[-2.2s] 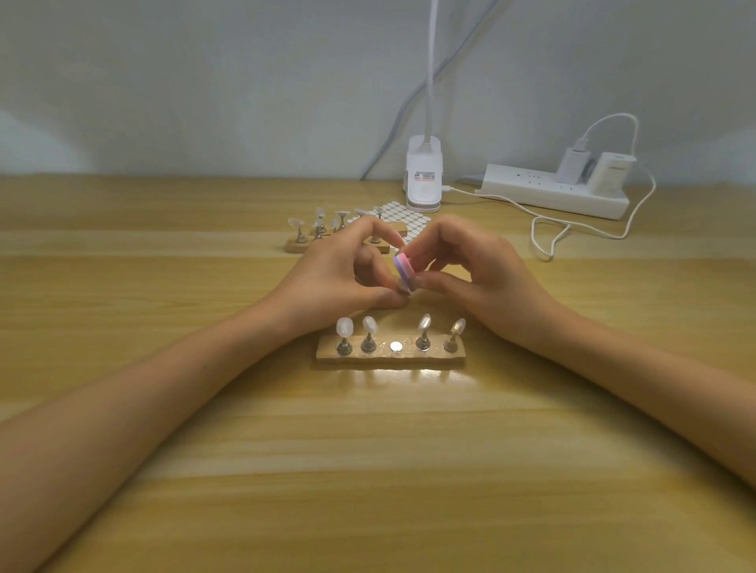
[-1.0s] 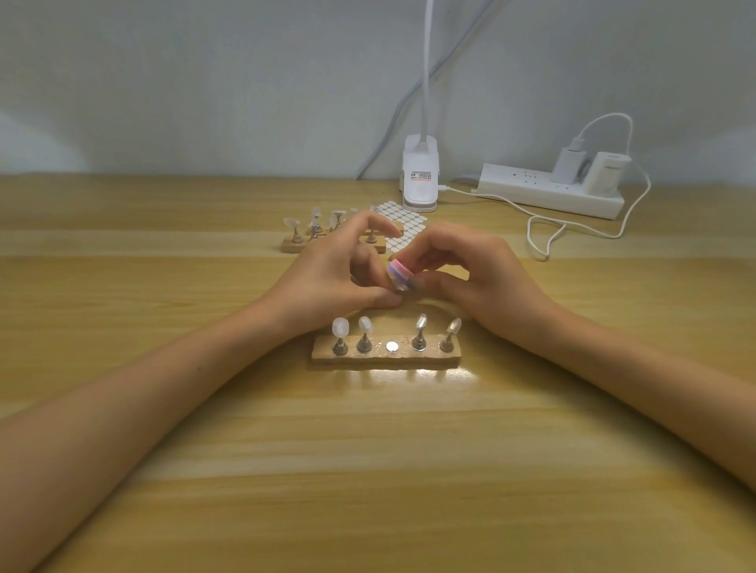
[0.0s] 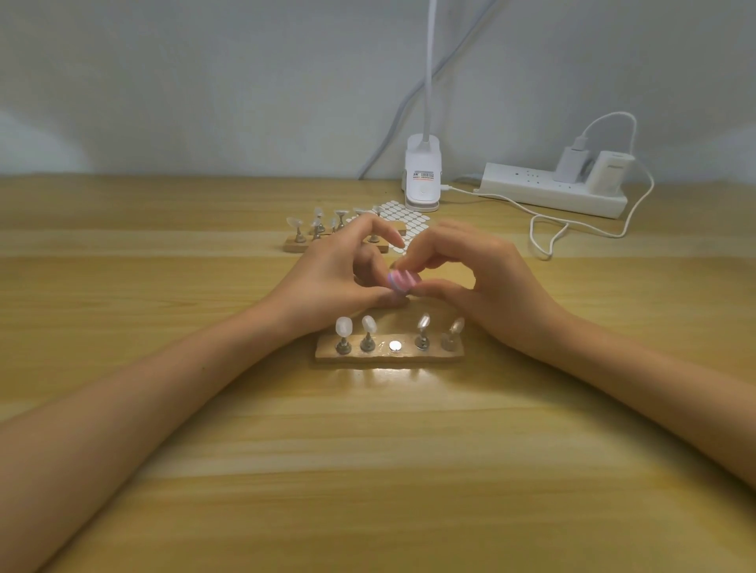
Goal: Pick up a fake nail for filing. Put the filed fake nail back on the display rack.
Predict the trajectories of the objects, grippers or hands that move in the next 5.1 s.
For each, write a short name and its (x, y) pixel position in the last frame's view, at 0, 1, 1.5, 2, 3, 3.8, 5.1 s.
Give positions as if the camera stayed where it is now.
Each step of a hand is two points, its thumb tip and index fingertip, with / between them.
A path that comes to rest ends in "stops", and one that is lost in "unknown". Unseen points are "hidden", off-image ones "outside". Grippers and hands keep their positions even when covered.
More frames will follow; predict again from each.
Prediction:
pink and purple nail buffer: (403, 281) (428, 243) (437, 246) (435, 241) (434, 227) (413, 266) (410, 276)
fake nail on metal stand: hidden (396, 289) (397, 306) (398, 328) hidden (401, 336) (401, 336)
fake nail on metal stand: (423, 331) (423, 331) (423, 331) (423, 331) (434, 314) (400, 290) (400, 293)
left hand: (407, 296)/(401, 249) (399, 298)/(403, 229) (429, 328)/(467, 236) (411, 331)/(451, 243) (436, 313)/(484, 227) (400, 306)/(403, 236) (400, 302)/(396, 209)
right hand: (405, 285)/(408, 277) (428, 242)/(428, 227) (432, 245)/(434, 225) (437, 240)/(431, 225) (432, 241)/(435, 222) (413, 271)/(416, 254) (415, 283)/(395, 262)

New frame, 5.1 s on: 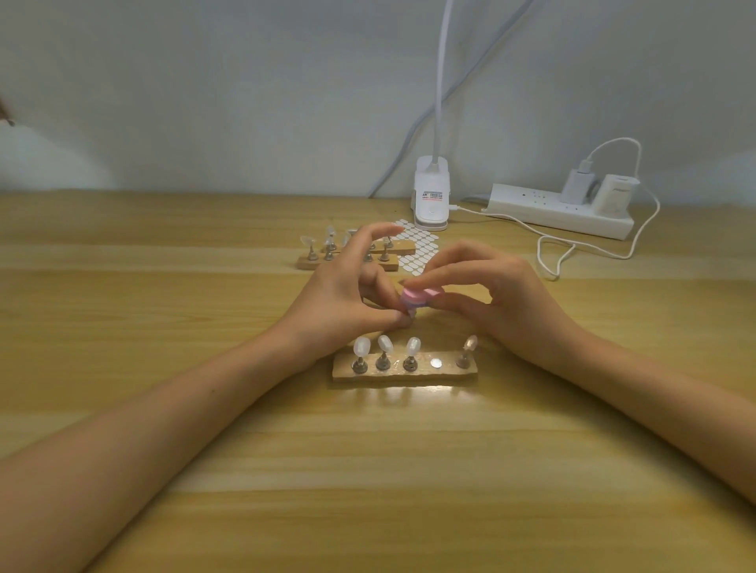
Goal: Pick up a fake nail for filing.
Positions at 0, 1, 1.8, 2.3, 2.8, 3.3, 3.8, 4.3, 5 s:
pink and purple nail buffer: (421, 295) (412, 318) (417, 302) (417, 305) (418, 290) (415, 295) (414, 297) (414, 296) (453, 280)
right hand: (425, 303)/(406, 282) (420, 315)/(404, 298) (421, 306)/(411, 289) (423, 308)/(412, 288) (417, 296)/(425, 276) (416, 296)/(427, 282) (415, 298)/(429, 285) (416, 291)/(419, 276) (431, 293)/(447, 280)

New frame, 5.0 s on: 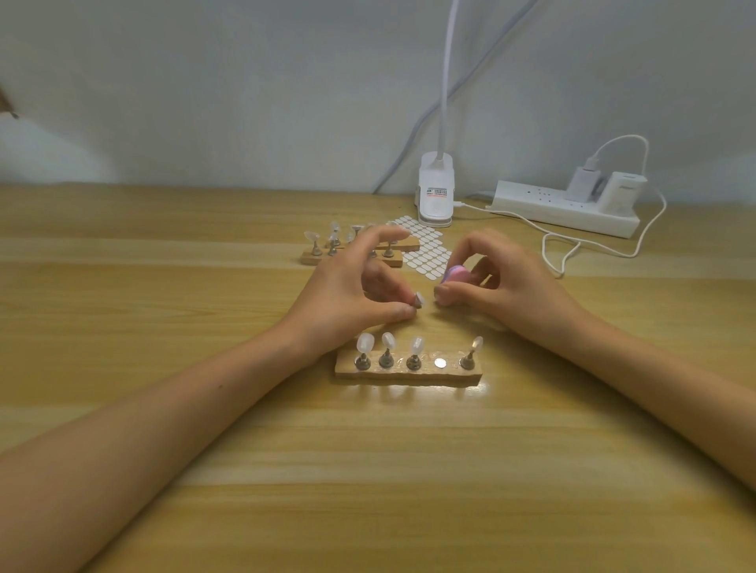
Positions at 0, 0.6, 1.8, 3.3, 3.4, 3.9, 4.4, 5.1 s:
pink and purple nail buffer: (457, 276) (463, 299) (421, 299) (417, 312) (428, 291) (429, 293) (423, 304) (417, 311)
right hand: (435, 289)/(452, 277) (468, 310)/(449, 293) (423, 298)/(416, 283) (421, 316)/(408, 301) (427, 298)/(414, 283) (428, 304)/(416, 288) (425, 309)/(413, 294) (418, 315)/(406, 302)

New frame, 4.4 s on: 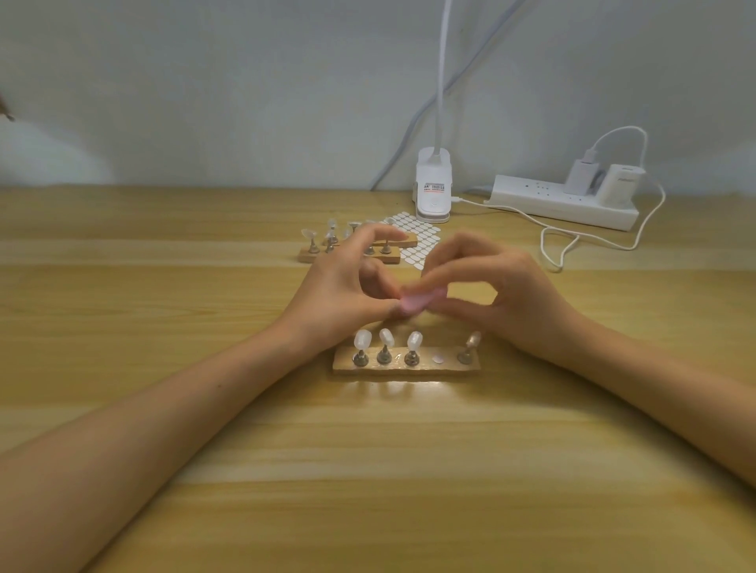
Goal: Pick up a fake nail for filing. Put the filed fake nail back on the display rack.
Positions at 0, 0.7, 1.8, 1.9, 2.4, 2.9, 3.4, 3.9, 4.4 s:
pink and purple nail buffer: (421, 300) (415, 307) (427, 279) (427, 279) (432, 287) (430, 309) (457, 258) (457, 250) (458, 251)
fake nail on metal stand: hidden hidden (408, 297) (408, 297) (409, 300) (404, 292) (446, 304) (447, 346) hidden
left hand: (415, 310)/(410, 240) (423, 310)/(412, 242) (421, 307)/(407, 233) (422, 307)/(406, 235) (421, 309)/(406, 236) (415, 302)/(403, 234) (457, 310)/(458, 215) (462, 347)/(485, 256) (481, 337)/(545, 275)
right hand: (423, 305)/(410, 290) (416, 311)/(403, 298) (430, 285)/(423, 269) (429, 290)/(423, 275) (435, 297)/(427, 278) (433, 313)/(422, 299) (456, 264)/(457, 254) (458, 258)/(453, 249) (457, 255)/(454, 245)

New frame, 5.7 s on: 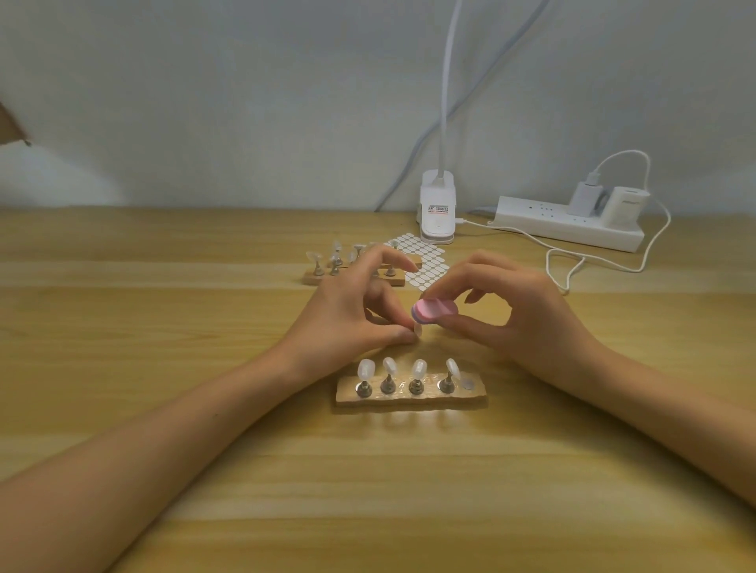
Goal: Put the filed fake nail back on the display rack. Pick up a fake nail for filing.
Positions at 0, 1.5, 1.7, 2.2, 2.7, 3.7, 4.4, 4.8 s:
pink and purple nail buffer: (433, 310) (427, 337) (429, 334) (455, 307) (454, 308) stops
small metal nail stand: (416, 333) hidden hidden (404, 308) (404, 302) (416, 324) (424, 328) (423, 322)
small translucent fake nail: (417, 327) hidden hidden (408, 352) (413, 349) (483, 323) (435, 335) (431, 327)
left hand: (417, 337)/(416, 273) (418, 336)/(411, 282) (418, 334)/(409, 283) (409, 319)/(404, 270) (409, 311)/(399, 262) (417, 335)/(416, 287) (423, 342)/(429, 286) (424, 336)/(426, 284)
right hand: (438, 315)/(431, 300) (428, 331)/(417, 319) (429, 328)/(417, 317) (443, 307)/(439, 292) (416, 349)/(418, 340) (490, 318)/(476, 312) (437, 327)/(440, 323) (434, 319)/(426, 318)

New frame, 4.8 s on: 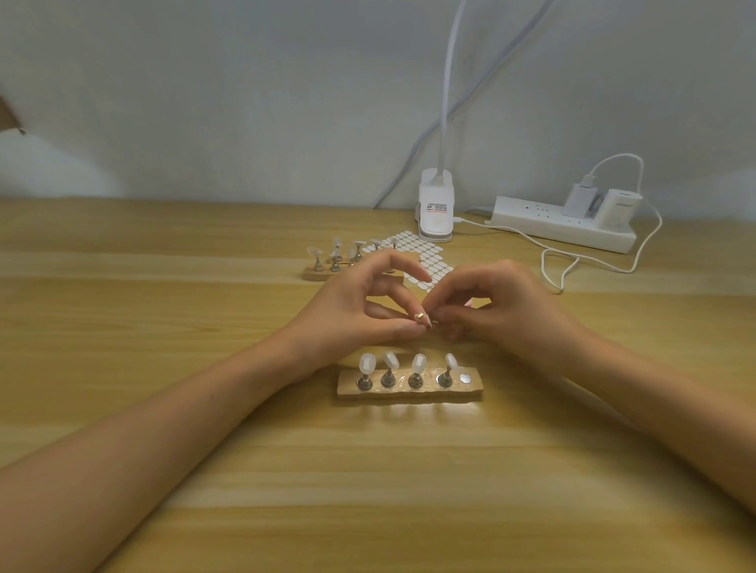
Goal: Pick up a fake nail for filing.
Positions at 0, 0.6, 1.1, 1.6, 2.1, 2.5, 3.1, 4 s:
pink and purple nail buffer: (453, 307) (453, 307) (453, 307) (453, 307) (453, 307) (436, 286) (430, 298) (425, 316)
small translucent fake nail: (430, 324) (423, 309) (425, 298) (414, 312) (408, 308) (412, 312) (414, 314) (406, 325)
left hand: (424, 331)/(426, 281) (420, 320)/(419, 280) (421, 320)/(413, 266) (420, 323)/(412, 259) (419, 321)/(412, 253) stops
right hand: (433, 315)/(425, 314) (426, 307)/(424, 305) (429, 301)/(424, 285) (413, 320)/(409, 304) (444, 294)/(437, 259) (443, 292)/(438, 274) (432, 306)/(432, 292) (431, 317)/(418, 300)

